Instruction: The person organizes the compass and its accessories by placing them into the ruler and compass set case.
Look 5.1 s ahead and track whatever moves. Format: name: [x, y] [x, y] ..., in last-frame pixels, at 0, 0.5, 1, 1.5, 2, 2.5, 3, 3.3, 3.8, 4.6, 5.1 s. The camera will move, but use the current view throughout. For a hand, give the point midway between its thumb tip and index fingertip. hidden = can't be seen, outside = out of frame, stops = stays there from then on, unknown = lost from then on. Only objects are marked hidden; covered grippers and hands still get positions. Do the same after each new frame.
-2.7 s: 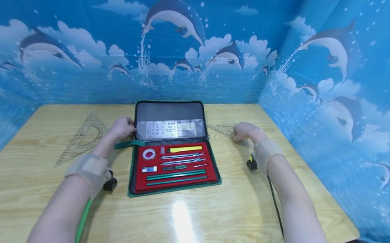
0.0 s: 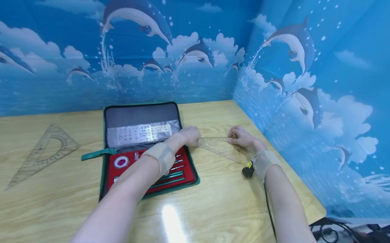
clear 30-60 degree set square: [222, 146] [224, 147] [223, 147] [225, 147] [227, 147] [227, 146] [231, 144] [238, 138] [219, 123] [159, 114] [152, 112]
left hand: [195, 145] [198, 146] [195, 148] [197, 145] [197, 146] [196, 146] [199, 147] [204, 141] [187, 123] [137, 114] [130, 115]
right hand: [227, 140] [228, 139] [228, 139] [239, 133] [248, 137] [244, 138] [247, 129] [255, 120] [239, 110] [171, 116] [165, 112]

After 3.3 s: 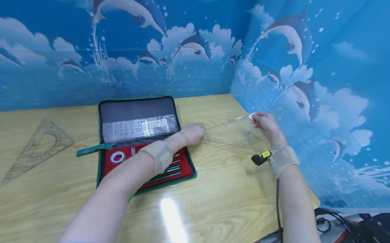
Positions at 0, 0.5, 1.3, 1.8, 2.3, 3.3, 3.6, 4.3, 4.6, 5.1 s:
clear 30-60 degree set square: [235, 132] [216, 117] [155, 108] [148, 107] [148, 104] [149, 100] [149, 100] [147, 100] [146, 100] [144, 98]
left hand: [201, 135] [183, 117] [132, 109] [125, 109] [121, 111] [104, 119] [112, 123] [113, 122] [100, 113] [97, 109]
right hand: [251, 114] [235, 104] [167, 110] [161, 106] [159, 100] [162, 103] [162, 102] [163, 102] [164, 100] [159, 100]

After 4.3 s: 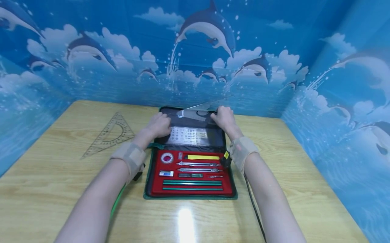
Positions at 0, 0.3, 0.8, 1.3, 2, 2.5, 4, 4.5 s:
clear 30-60 degree set square: [201, 111] [200, 111] [199, 109] [194, 106] [199, 112] [204, 117] [203, 121] [204, 123]
left hand: [168, 126] [160, 115] [158, 111] stops
right hand: [216, 116] [217, 114] [212, 113] [206, 111] [211, 116] [209, 121] [206, 124] [207, 125]

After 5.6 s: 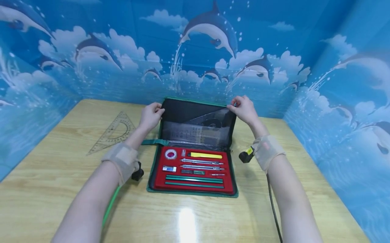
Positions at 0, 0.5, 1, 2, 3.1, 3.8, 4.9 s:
right hand: [230, 106] [230, 109] [230, 107] [229, 113] [227, 110] [225, 113] [224, 112]

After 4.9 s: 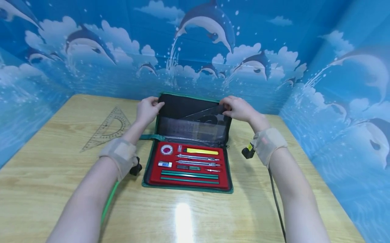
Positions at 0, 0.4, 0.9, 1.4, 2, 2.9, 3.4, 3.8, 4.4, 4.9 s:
clear 30-60 degree set square: [207, 121] [206, 121] [207, 121] [209, 124] [208, 126] [207, 126] [207, 126] [208, 126] [210, 127] [209, 130]
right hand: [221, 108] [221, 108] [221, 105] [222, 107] [220, 110] [218, 111] [219, 111] [220, 112] [221, 111] [218, 117]

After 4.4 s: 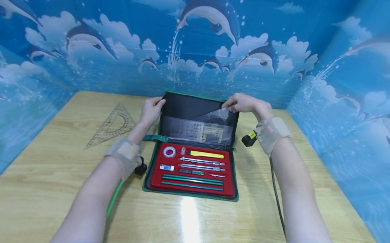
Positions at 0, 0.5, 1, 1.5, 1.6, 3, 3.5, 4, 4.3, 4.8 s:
clear 30-60 degree set square: [213, 124] [213, 127] [211, 128] [208, 126] [208, 126] [206, 131] stops
clear 45 degree set square with protractor: [113, 126] [113, 126] [113, 126] [113, 126] [113, 126] [118, 124] [131, 115] [184, 97] [194, 98] [211, 90]
left hand: [164, 97] [165, 97] [164, 97] [162, 99] [163, 99] [119, 136] [135, 120] [180, 110] [191, 107] [162, 109]
right hand: [225, 107] [222, 113] [221, 114] [221, 112] [221, 112] [177, 126] [172, 118] [194, 99] [209, 97] [230, 85]

